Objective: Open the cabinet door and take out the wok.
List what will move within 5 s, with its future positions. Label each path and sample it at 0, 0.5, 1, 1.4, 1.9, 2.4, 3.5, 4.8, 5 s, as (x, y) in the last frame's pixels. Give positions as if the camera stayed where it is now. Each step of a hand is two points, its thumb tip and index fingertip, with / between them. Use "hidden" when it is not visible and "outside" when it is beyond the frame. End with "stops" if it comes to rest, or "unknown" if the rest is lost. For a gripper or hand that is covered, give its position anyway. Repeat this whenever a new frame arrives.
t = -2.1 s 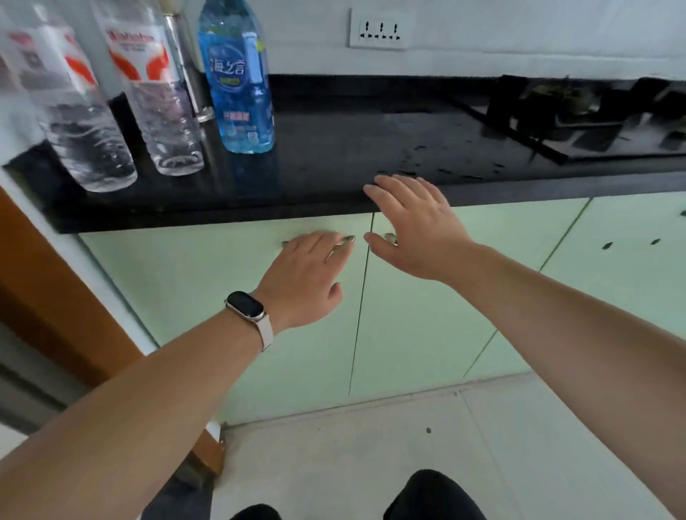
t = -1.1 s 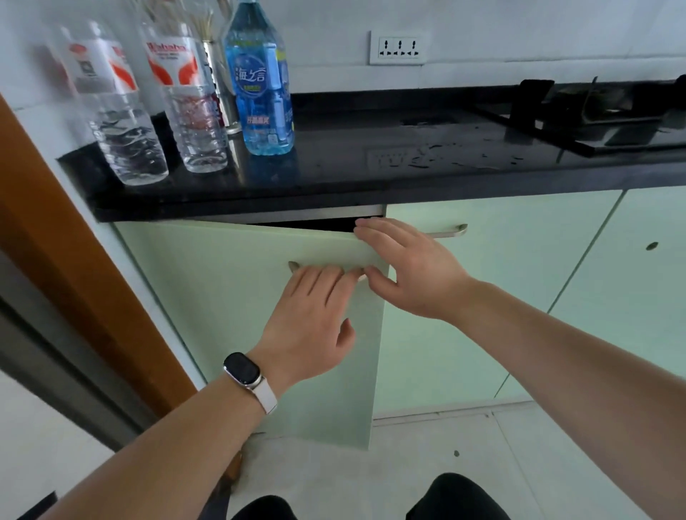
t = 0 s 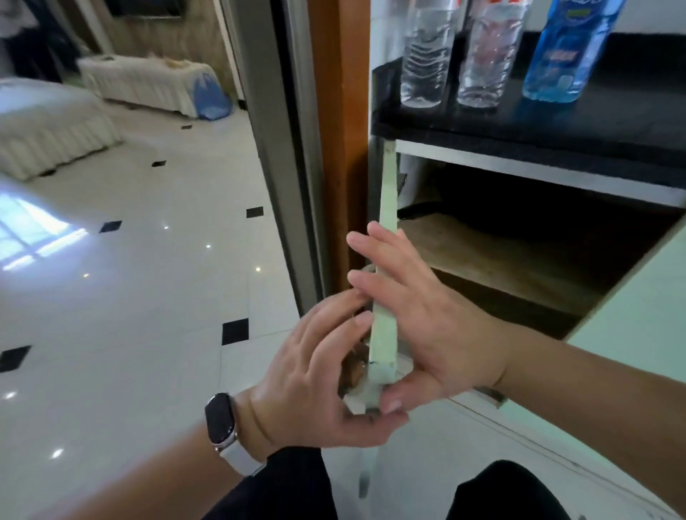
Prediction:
light green cabinet door: (382, 311) (304, 302) (349, 255) stops
black wok with long handle: (504, 204) (504, 204) (504, 204) (504, 204) (504, 204) (567, 202) (531, 206) (503, 223) (496, 236)
left hand: (407, 396)/(381, 301) (255, 317)/(219, 268) (241, 284)/(236, 254) (386, 287)/(385, 256) (446, 239)/(444, 212) (447, 229)/(433, 229) (465, 316)/(461, 312) (503, 322)/(496, 322) (500, 332)/(498, 332)
right hand: (362, 378)/(339, 261) (252, 310)/(252, 238) (264, 290)/(248, 230) (391, 277)/(387, 232) (491, 276)/(499, 244) (508, 283)/(516, 253) (445, 277)/(442, 288) (468, 335)/(466, 338) (466, 346)/(465, 352)

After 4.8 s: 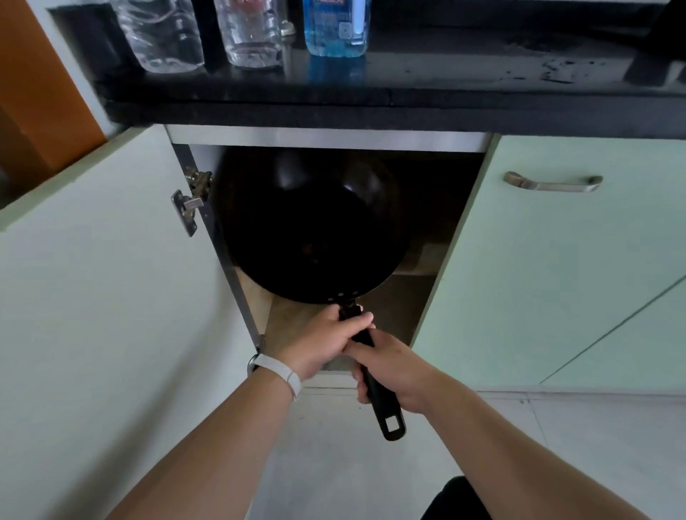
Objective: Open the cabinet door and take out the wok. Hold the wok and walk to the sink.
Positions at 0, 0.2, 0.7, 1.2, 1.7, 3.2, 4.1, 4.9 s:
black wok with long handle: (311, 220) (316, 230) (316, 252) (312, 291) (333, 318) outside hidden hidden
left hand: (372, 313)/(367, 314) (373, 325)/(373, 323) (381, 362)/(380, 354) (446, 439)/(439, 432) unknown
right hand: (342, 345)/(342, 347) (345, 358)/(346, 363) (357, 401)/(363, 409) (411, 499)/outside unknown

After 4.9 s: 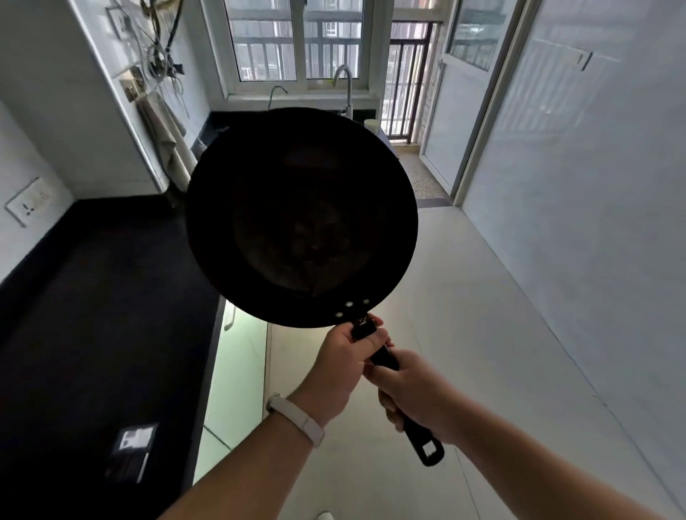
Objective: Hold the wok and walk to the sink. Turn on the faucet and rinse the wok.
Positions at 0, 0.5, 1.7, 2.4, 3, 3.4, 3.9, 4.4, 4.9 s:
black wok with long handle: (302, 218) (313, 160) (342, 107) (325, 107) (326, 107) (326, 105) (325, 111) (328, 121) (326, 121)
left hand: (382, 332)/(384, 328) (366, 242)/(367, 240) (373, 143)/(373, 143) (355, 133)/(355, 131) (355, 127)/(356, 127) (354, 123)/(355, 128) (341, 120)/(341, 121) (334, 106)/(332, 109) (345, 103)/(340, 109)
right hand: (363, 369)/(369, 383) (353, 266)/(356, 273) (367, 151)/(369, 153) (351, 132)/(352, 136) (356, 127)/(357, 129) (356, 124)/(355, 127) (354, 130)/(357, 130) stops

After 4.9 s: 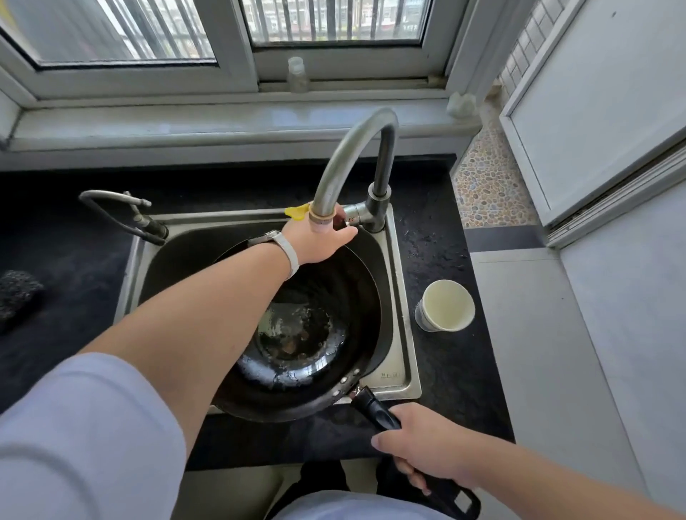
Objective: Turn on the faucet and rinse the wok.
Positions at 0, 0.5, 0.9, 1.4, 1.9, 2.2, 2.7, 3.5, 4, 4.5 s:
black wok with long handle: (289, 327) (295, 321) (290, 316) (278, 312) (251, 310) (246, 309) (255, 323) (216, 310) (242, 305) (242, 275)
left hand: (361, 227)/(347, 221) (339, 233)/(328, 226) (321, 232)/(317, 231) (273, 308)/(281, 302) (311, 394)/(310, 403) (315, 376)/(319, 378) (324, 378)/(323, 385) (310, 378)/(310, 373) (324, 379)/(329, 368) (327, 356)/(333, 342)
right hand: (374, 439)/(389, 441) (370, 432)/(383, 433) (364, 425)/(378, 425) (355, 412)/(369, 410) (323, 406)/(332, 405) (316, 398)/(318, 408) (316, 404)/(319, 411) (308, 409)/(303, 409) (324, 405)/(325, 409) (322, 382)/(323, 388)

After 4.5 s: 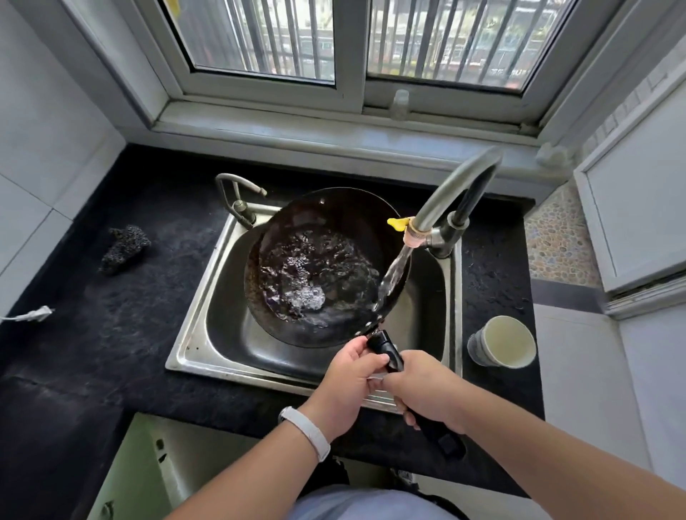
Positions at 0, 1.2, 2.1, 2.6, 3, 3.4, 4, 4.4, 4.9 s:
black wok with long handle: (327, 268) (347, 224) (290, 283) (292, 302) (288, 318) (313, 301) (306, 295) (270, 298) (301, 340)
left hand: (388, 359)/(392, 348) (405, 329)/(416, 308) (368, 345)/(367, 347) (346, 351)/(356, 355) (374, 353)/(376, 366) (364, 343)/(368, 351) (346, 339)/(344, 341) (318, 327)/(308, 328) (347, 374)/(337, 375)
right hand: (381, 381)/(380, 386) (399, 341)/(408, 344) (364, 375)/(369, 375) (354, 389)/(366, 388) (395, 393)/(384, 375) (372, 370)/(387, 379) (357, 374)/(361, 381) (319, 379)/(321, 380) (338, 429)/(342, 433)

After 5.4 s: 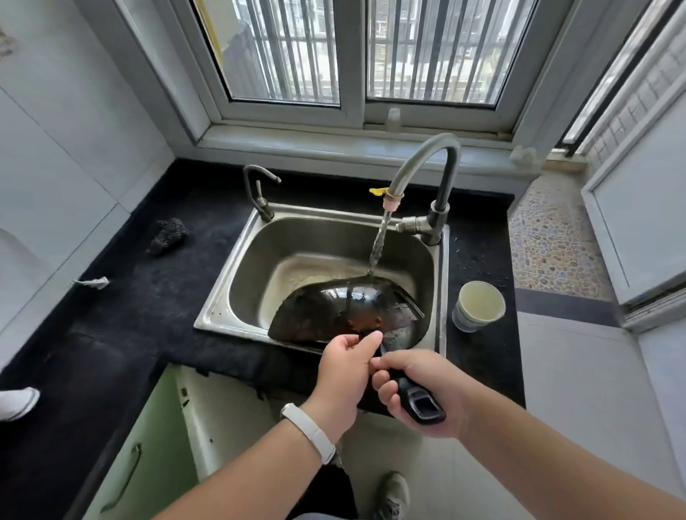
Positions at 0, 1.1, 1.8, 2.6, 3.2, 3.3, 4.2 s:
black wok with long handle: (345, 311) (335, 296) (301, 294) (323, 304) (348, 290) (349, 287) (347, 280)
left hand: (379, 332)/(369, 339) (369, 328)/(361, 332) (335, 318)/(333, 324) (355, 331)/(353, 338) (382, 325)/(373, 329) (386, 324)/(377, 326) (379, 307)/(369, 314)
right hand: (370, 365)/(372, 370) (358, 364)/(355, 368) (325, 355)/(323, 357) (343, 369)/(339, 374) (365, 359)/(364, 362) (367, 357)/(366, 363) (357, 325)/(358, 331)

